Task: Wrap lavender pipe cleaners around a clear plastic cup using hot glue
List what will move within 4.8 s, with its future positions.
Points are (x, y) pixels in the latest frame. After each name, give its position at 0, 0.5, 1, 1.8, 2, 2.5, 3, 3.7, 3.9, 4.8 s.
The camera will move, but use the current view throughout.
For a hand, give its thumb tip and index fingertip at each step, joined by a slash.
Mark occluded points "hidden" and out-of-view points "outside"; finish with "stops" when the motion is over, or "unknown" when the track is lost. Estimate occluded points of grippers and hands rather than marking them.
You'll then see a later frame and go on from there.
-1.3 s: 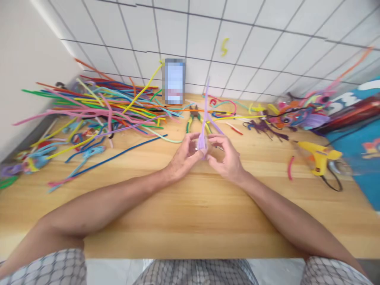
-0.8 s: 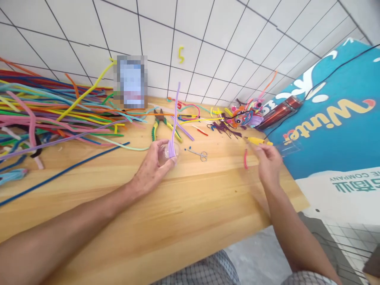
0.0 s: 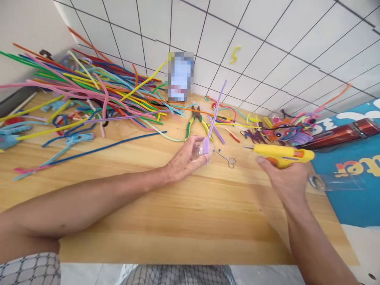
yellow hot glue gun: (281, 154) (245, 148) (241, 150) (241, 154) (241, 154) (243, 154) stops
left hand: (209, 157)/(205, 140) (210, 156)/(205, 140) (210, 158)/(210, 142) (210, 162)/(215, 149) (211, 163)/(213, 152) (210, 164)/(208, 157) (211, 165)/(213, 155) (212, 163)/(207, 159) stops
right hand: (260, 156)/(268, 160) (234, 154)/(238, 154) (233, 157)/(236, 156) (233, 159)/(233, 153) (233, 160)/(233, 153) (235, 161)/(233, 153) (236, 161)/(233, 152) (237, 161)/(234, 153) stops

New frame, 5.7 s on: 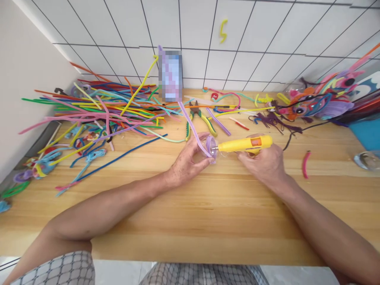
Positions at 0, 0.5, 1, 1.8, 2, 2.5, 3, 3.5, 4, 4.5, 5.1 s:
clear plastic cup with lavender pipe cleaner: (211, 148) (208, 146) (209, 147) (208, 154) (209, 154) (210, 155) (211, 153) (209, 148) (209, 154) (208, 152) (209, 156)
yellow hot glue gun: (246, 145) (352, 125) (351, 140) (350, 163) stops
left hand: (213, 161)/(213, 147) (212, 158)/(209, 137) (212, 159)/(210, 141) (214, 162)/(211, 149) (213, 162)/(212, 150) (211, 164)/(216, 154) (210, 162)/(219, 150) (212, 157)/(215, 145) (213, 166)/(215, 147) (209, 162)/(214, 145) (214, 169)/(217, 148)
right hand: (242, 150)/(242, 144) (324, 137)/(323, 141) unknown

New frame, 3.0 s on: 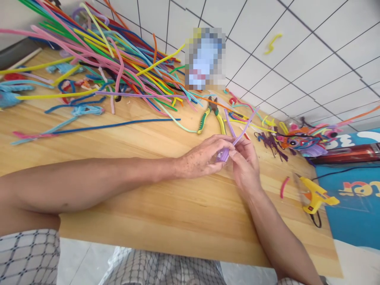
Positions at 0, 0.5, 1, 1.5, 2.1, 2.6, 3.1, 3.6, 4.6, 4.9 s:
left hand: (220, 162)/(236, 154) (224, 158)/(231, 147) (221, 167)/(231, 149) (219, 161)/(229, 147) (222, 170)/(232, 151) (220, 165)/(232, 152) (221, 167)/(231, 154) (226, 166)/(227, 143) (222, 162)/(230, 144) (224, 163)/(229, 143)
right hand: (228, 151)/(233, 141) (223, 160)/(231, 142) (216, 167)/(226, 145) (217, 166)/(225, 143) (216, 166)/(228, 146) (216, 167)/(227, 147) (216, 168)/(227, 147) (217, 167)/(226, 148) (217, 167)/(226, 148) (218, 167)/(229, 148)

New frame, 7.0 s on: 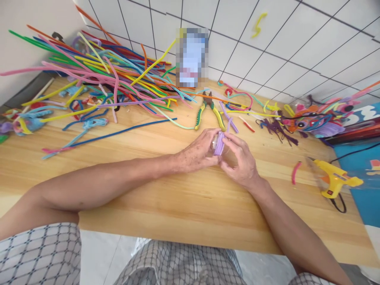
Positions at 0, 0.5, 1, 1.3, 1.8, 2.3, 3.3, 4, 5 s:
left hand: (220, 160)/(226, 133) (220, 159)/(226, 135) (224, 153)/(226, 134) stops
right hand: (220, 156)/(223, 138) (220, 156)/(223, 139) (219, 156)/(223, 139) (218, 157)/(224, 138) (219, 158)/(222, 139) (218, 158)/(221, 141) (236, 151)/(238, 141) (219, 159)/(222, 138) (217, 158)/(224, 139)

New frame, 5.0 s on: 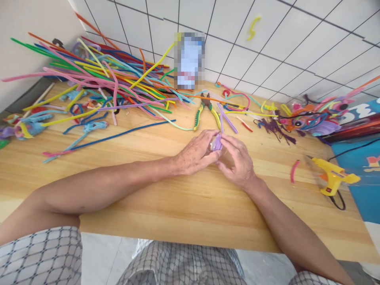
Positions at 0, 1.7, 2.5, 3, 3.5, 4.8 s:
yellow hot glue gun: (333, 174) (346, 150) (260, 148) (262, 148) (264, 149) (265, 149)
right hand: (216, 159)/(222, 139) (316, 153)/(314, 154) (244, 151)/(247, 149) (245, 152)/(248, 149) (245, 151)/(251, 151) (247, 152)/(252, 152)

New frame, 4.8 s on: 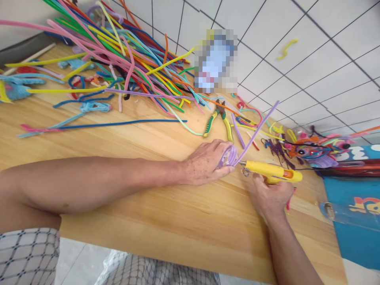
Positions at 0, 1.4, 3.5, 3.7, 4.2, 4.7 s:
yellow hot glue gun: (273, 173) (273, 172) (270, 175) (285, 172) (352, 196) (335, 198)
right hand: (252, 171)/(257, 171) (254, 171)/(258, 171) (254, 173)/(258, 171) (261, 168)/(265, 171) (318, 191)/(317, 194) unknown

